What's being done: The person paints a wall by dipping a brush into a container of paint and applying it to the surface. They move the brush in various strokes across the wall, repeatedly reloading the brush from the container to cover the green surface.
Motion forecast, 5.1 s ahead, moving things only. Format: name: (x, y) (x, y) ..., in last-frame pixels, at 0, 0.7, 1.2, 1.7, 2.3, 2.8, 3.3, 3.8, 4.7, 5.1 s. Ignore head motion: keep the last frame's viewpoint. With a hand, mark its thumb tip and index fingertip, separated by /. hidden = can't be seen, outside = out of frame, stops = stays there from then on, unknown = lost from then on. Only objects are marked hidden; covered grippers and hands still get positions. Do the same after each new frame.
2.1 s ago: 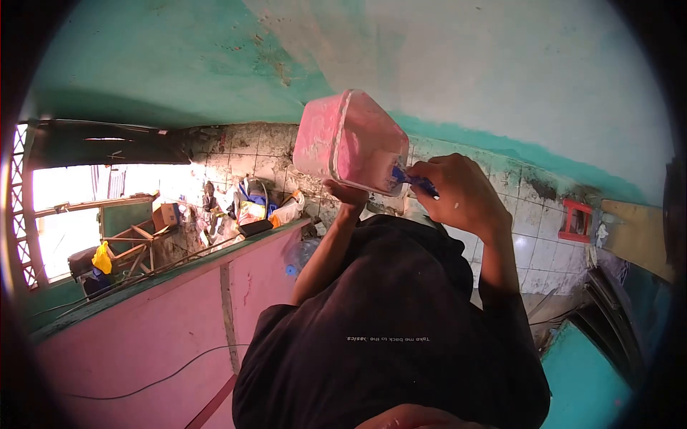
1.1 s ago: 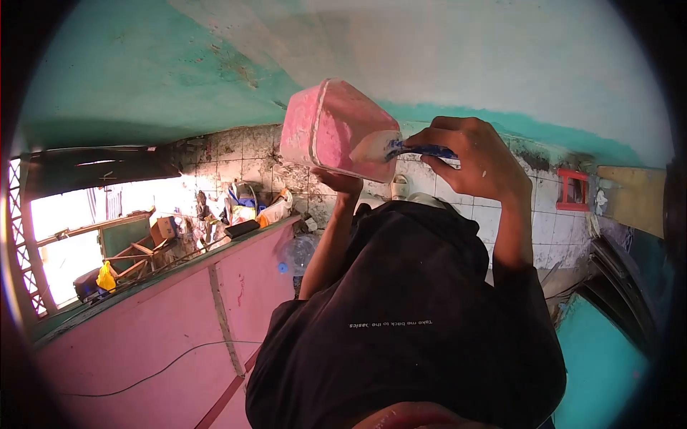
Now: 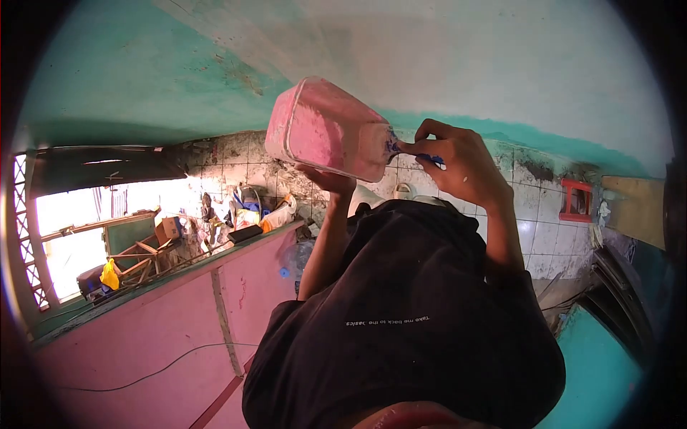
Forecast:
pink plastic paint container: (326, 130) (332, 117) (268, 121) (256, 134) (257, 123) (256, 118) (256, 109) (246, 115) (262, 118) (262, 121)
blue-handled paintbrush: (395, 147) (402, 137) (353, 55) outside outside (318, 1) hidden outside hidden (319, 22)
left hand: (296, 161)/(311, 120) (302, 141)/(296, 132) (270, 148)/(244, 142) (233, 156)/(242, 138) (228, 137)/(245, 121) (227, 136)/(244, 119) (226, 128)/(242, 114) (218, 132)/(235, 116) (236, 132)/(248, 121) (233, 133)/(249, 123)
right hand: (424, 162)/(404, 150) (422, 159)/(417, 135) (368, 77)/(363, 64) outside outside (323, 8)/outside unknown

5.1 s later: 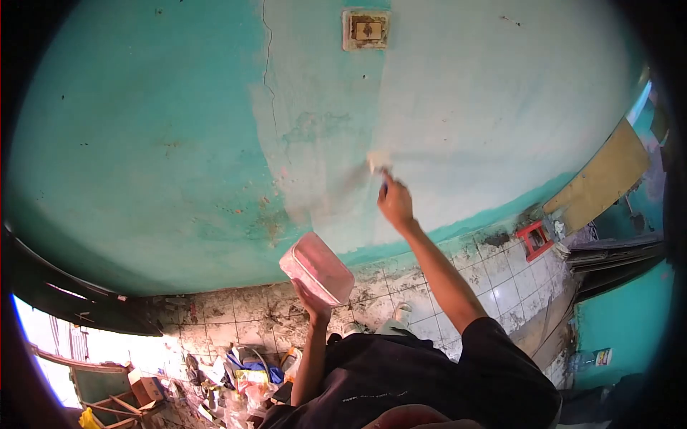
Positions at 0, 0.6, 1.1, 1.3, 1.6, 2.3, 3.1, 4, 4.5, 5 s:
pink plastic paint container: (317, 269) (319, 267) (318, 263) (320, 263) (323, 261) (332, 260) (308, 249) (385, 254) (422, 256) (435, 240)
blue-handled paintbrush: (383, 172) (407, 120) (465, 30) (413, 128) (419, 127) (401, 133) (382, 190) (472, 250) (495, 244) (514, 240)
left hand: (291, 284)/(295, 273) (293, 283)/(296, 273) (292, 277)/(296, 264) (293, 274)/(301, 257) (296, 272)/(305, 256) (308, 273)/(315, 257) (283, 274)/(285, 249) unknown
right hand: (386, 181)/(386, 165) (406, 137)/(409, 120) (457, 43)/(460, 44) (416, 140)/(418, 127) (427, 136)/(427, 132) (415, 116)/(414, 110) (393, 203)/(390, 190) (485, 252)/(484, 247) (506, 248)/(504, 245) (525, 241)/(521, 236)

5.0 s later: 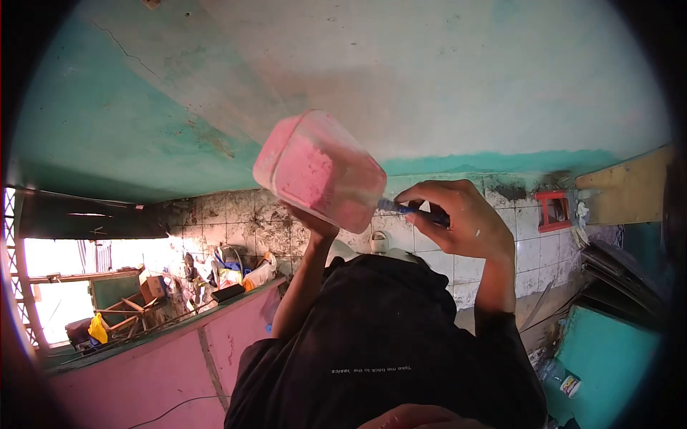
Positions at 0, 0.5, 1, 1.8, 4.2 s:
pink plastic paint container: (319, 172) (313, 172) (308, 172) (223, 170) hidden
blue-handled paintbrush: (386, 205) (379, 214) (381, 181) hidden hidden
right hand: (413, 215)/(406, 204) (401, 230)/(388, 221) (397, 200)/(391, 162) unknown

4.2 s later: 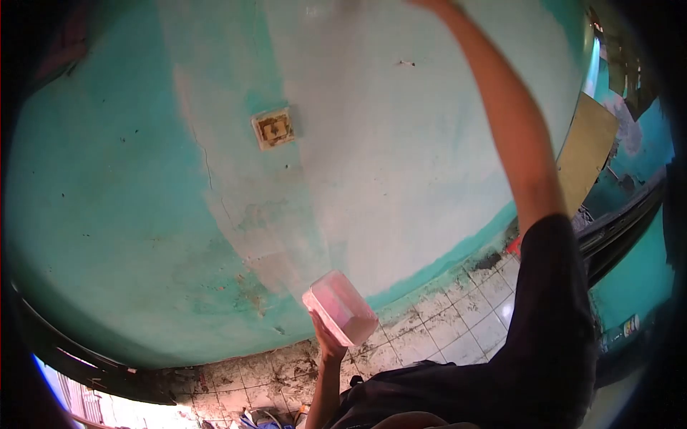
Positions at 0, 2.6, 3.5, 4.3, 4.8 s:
pink plastic paint container: hidden (309, 326) (292, 340) (293, 341) (289, 345)
blue-handled paintbrush: hidden hidden (313, 11) (279, 15) (339, 203)

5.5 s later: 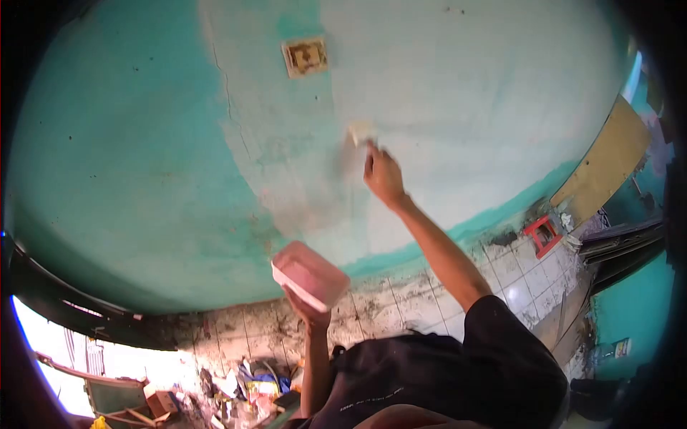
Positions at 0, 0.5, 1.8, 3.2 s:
pink plastic paint container: (310, 277) (321, 264) hidden (315, 273)
blue-handled paintbrush: (367, 143) (406, 236) (450, 264) (421, 156)
left hand: (281, 288)/(292, 267) (297, 287)/(296, 261) unknown
right hand: (370, 143)/(370, 128) (422, 241)/(409, 230) (468, 265)/(457, 262) (425, 175)/(421, 155)

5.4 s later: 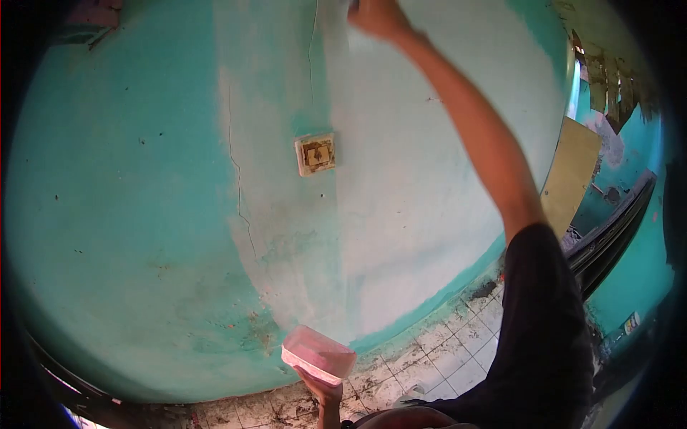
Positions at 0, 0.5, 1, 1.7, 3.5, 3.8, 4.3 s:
pink plastic paint container: (318, 355) (325, 352) (322, 352) (331, 335) (311, 340) (306, 343) (350, 335)
blue-handled paintbrush: (353, 6) (361, 139) (364, 115) hidden hidden (364, 237) (433, 327)
left hand: (294, 369)/(303, 351) (299, 368)/(306, 348) (300, 370)/(304, 351) (305, 349)/(311, 331) (284, 357)/(291, 337) (279, 358)/(286, 336) (334, 376)/(318, 353)
right hand: (348, 32)/(353, 22) (367, 138)/(373, 133) (365, 132)/(364, 117) (380, 91)/(380, 90) (358, 20)/(357, 4) (371, 244)/(364, 228) (450, 328)/(435, 321)

